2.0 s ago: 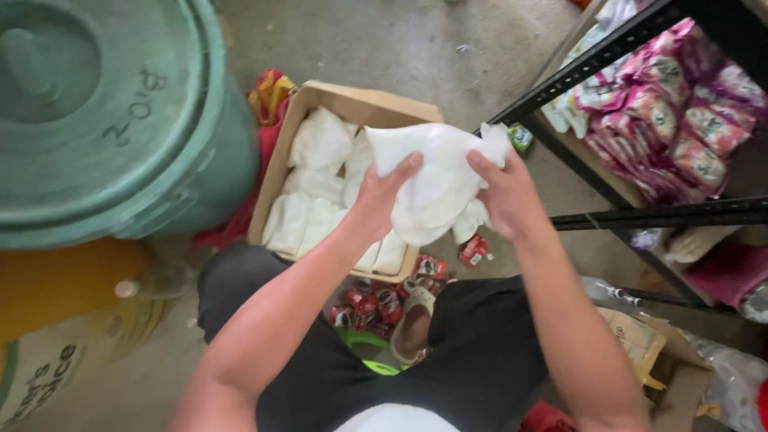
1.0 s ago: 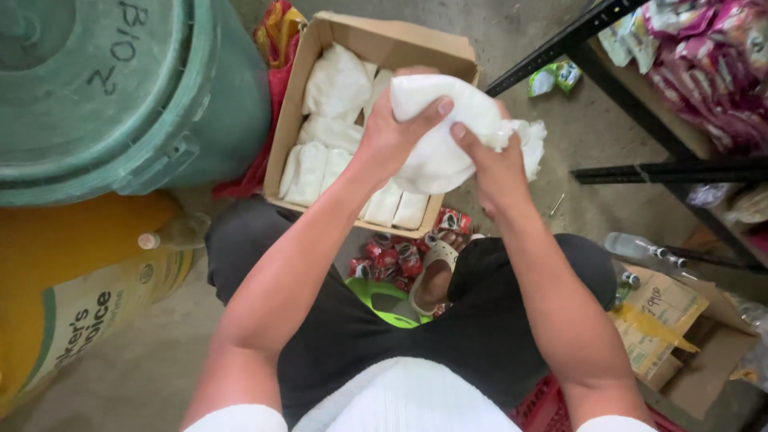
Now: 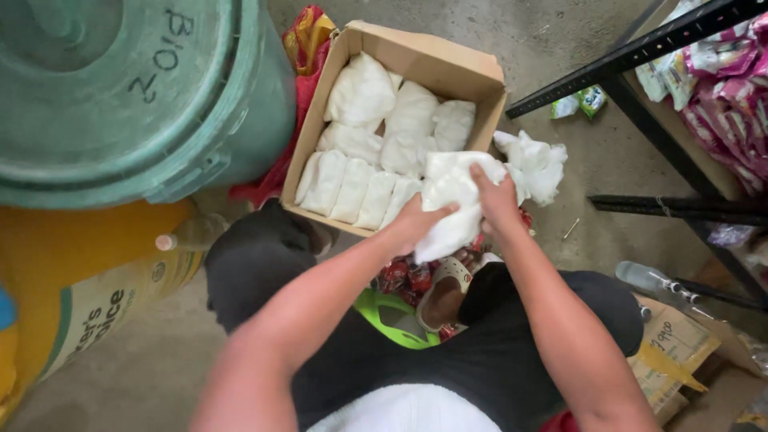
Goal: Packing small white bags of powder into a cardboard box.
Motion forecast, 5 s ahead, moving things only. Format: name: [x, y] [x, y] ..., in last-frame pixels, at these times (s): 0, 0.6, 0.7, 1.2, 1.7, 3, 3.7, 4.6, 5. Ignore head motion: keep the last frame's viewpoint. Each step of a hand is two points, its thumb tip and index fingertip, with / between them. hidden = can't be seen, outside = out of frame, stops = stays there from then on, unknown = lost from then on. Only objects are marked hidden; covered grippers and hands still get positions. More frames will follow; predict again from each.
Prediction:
white powder bag: [456, 202] [418, 167] [413, 163] [397, 97] stops
white powder bag: [503, 195] [503, 195] [503, 195] [503, 195] [503, 195] [478, 200] [461, 157] [460, 128] [458, 133]
left hand: [457, 207]/[456, 197] [401, 175]/[391, 161] [396, 166]/[388, 152] [399, 136]/[392, 109] [403, 151]/[396, 125] [420, 188]/[426, 181] [454, 125]/[445, 111] [449, 121]/[440, 118] [454, 135]/[441, 132]
right hand: [473, 166]/[475, 162] [439, 176]/[439, 168] [434, 170]/[441, 162] [415, 124]/[424, 97] [477, 129]/[482, 128] [489, 200]/[498, 195] [490, 159]/[485, 140] [472, 114]/[473, 104] [461, 140]/[466, 100]

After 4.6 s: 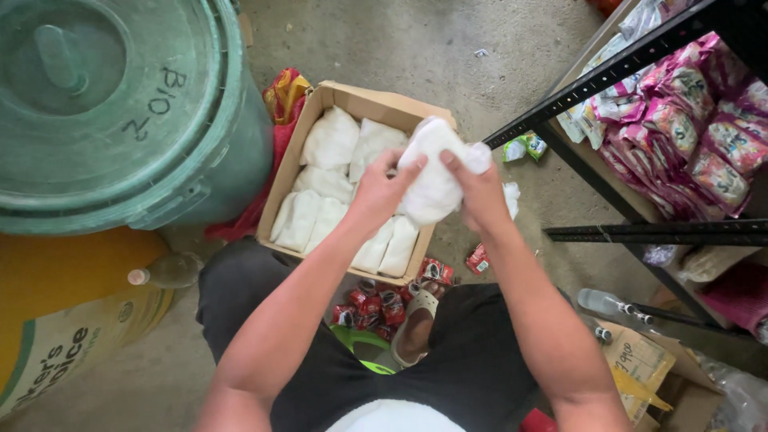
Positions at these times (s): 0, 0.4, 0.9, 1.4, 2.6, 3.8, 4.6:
white powder bag: [434, 170] [432, 174] [442, 158] [450, 145] [425, 163] stops
white powder bag: [496, 206] [496, 206] [496, 206] [496, 206] [496, 206] hidden [475, 210]
left hand: [425, 163]/[418, 161] [429, 175]/[419, 172] [437, 180]/[429, 167] [443, 185]/[435, 172] [413, 188]/[401, 178] [321, 155]/[311, 137] [338, 203]/[331, 174]
right hand: [443, 159]/[443, 151] [435, 178]/[438, 147] [443, 171]/[457, 136] [457, 163]/[466, 133] [485, 184]/[487, 152] [480, 172]/[483, 155] [470, 219]/[493, 214]

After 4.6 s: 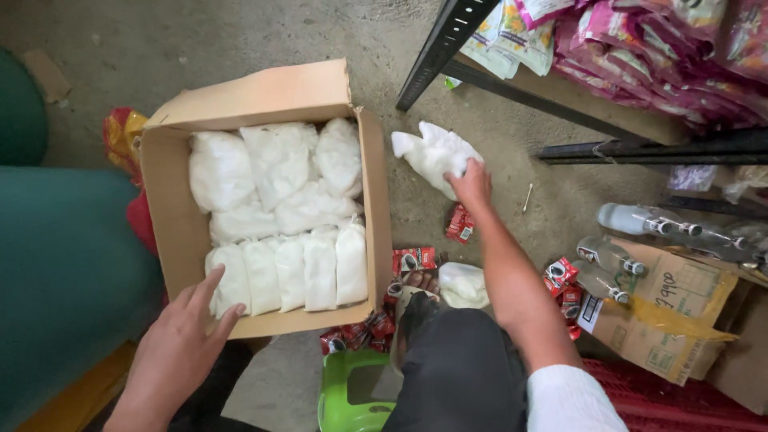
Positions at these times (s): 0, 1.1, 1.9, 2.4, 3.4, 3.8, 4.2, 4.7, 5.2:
white powder bag: [446, 160] [208, 262] [250, 236] [268, 243] [322, 216] [321, 202] stops
white powder bag: hidden [448, 170] [448, 170] [448, 170] [448, 170] [448, 170] [448, 170] [448, 170] [447, 132]
left hand: [238, 311]/[214, 271] [128, 321]/[122, 271] [102, 331]/[131, 285] [135, 324]/[154, 286] [276, 295]/[248, 258] [280, 264]/[240, 235] [209, 270]/[253, 228] [156, 288]/[237, 236] [180, 273]/[238, 254]
right hand: [444, 174]/[470, 154] [211, 372]/[195, 310] [244, 299]/[242, 267] [259, 318]/[242, 284] [289, 268]/[295, 235] [333, 215]/[341, 167] [252, 285]/[234, 230] [429, 145]/[420, 117] [456, 165]/[470, 121]

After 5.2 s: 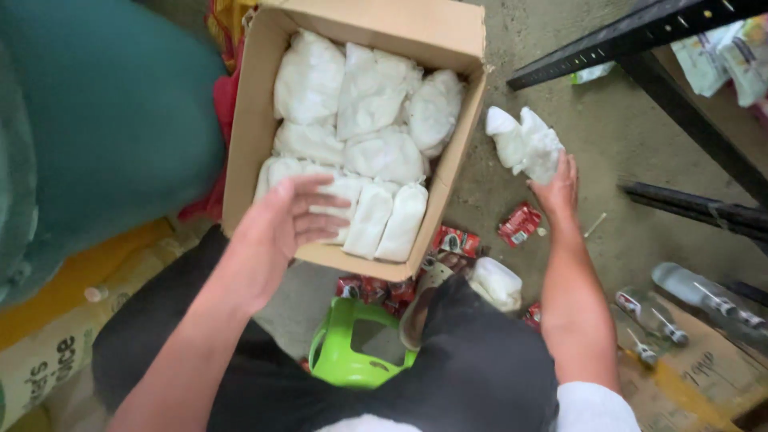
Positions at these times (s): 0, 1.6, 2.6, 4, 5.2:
white powder bag: [536, 146] [304, 376] [292, 332] [375, 232] [398, 256]
left hand: [282, 178]/[333, 183] [297, 298]/[347, 255] [284, 266]/[292, 224] [378, 237]/[349, 185] [391, 264]/[368, 214]
right hand: [528, 182]/[565, 147] [355, 390]/[369, 332] [394, 313]/[383, 298] [385, 243]/[389, 227] [412, 234]/[408, 210]

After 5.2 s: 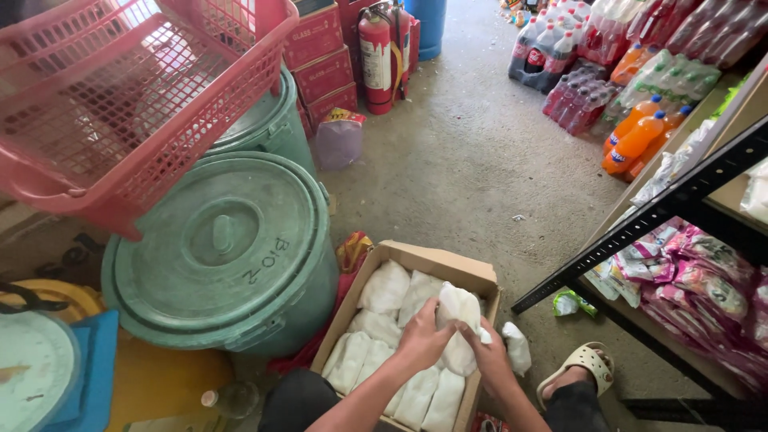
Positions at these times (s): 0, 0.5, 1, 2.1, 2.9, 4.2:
white powder bag: [460, 326] [458, 330] [468, 325] [479, 320] [482, 319] [464, 335]
left hand: [459, 323]/[441, 304] [455, 318]/[443, 307] [466, 329]/[450, 314] [479, 346]/[465, 331] [483, 353]/[476, 350] [465, 337]/[454, 329]
right hand: [463, 325]/[458, 317] [453, 331]/[462, 308] [472, 322]/[475, 306] [489, 317]/[489, 303] [495, 313]/[494, 301] [464, 329]/[468, 313]

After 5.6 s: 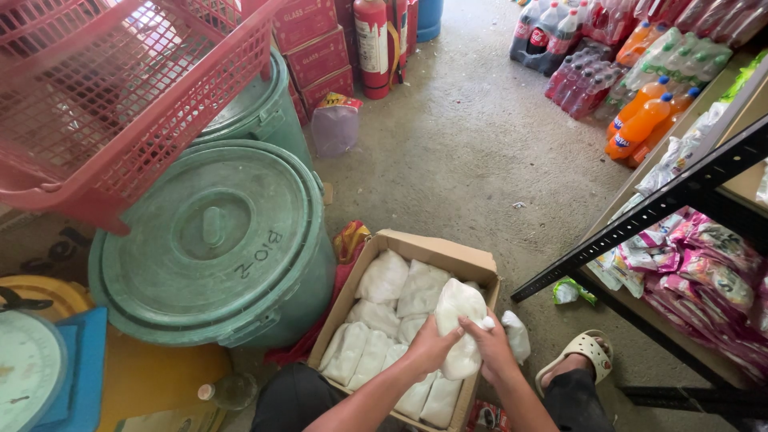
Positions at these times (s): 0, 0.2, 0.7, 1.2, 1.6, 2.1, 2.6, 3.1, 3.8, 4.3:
white powder bag: [461, 326] [461, 326] [461, 327] [460, 326] [460, 326] [460, 326] [454, 330] [432, 310] [443, 313] [453, 317]
left hand: [462, 329]/[454, 315] [462, 329]/[454, 316] [462, 328]/[453, 316] [462, 329]/[454, 315] [461, 329]/[452, 314] [462, 329]/[452, 314] [447, 304]/[445, 302] [419, 278]/[419, 274] [447, 296]/[432, 281] [457, 304]/[452, 291]
right hand: [462, 318]/[465, 304] [462, 319]/[464, 303] [462, 318]/[464, 304] [460, 318]/[463, 303] [460, 318]/[465, 303] [460, 318]/[464, 303] [459, 322]/[457, 302] [438, 338]/[430, 328] [451, 326]/[445, 317] [457, 322]/[452, 311]

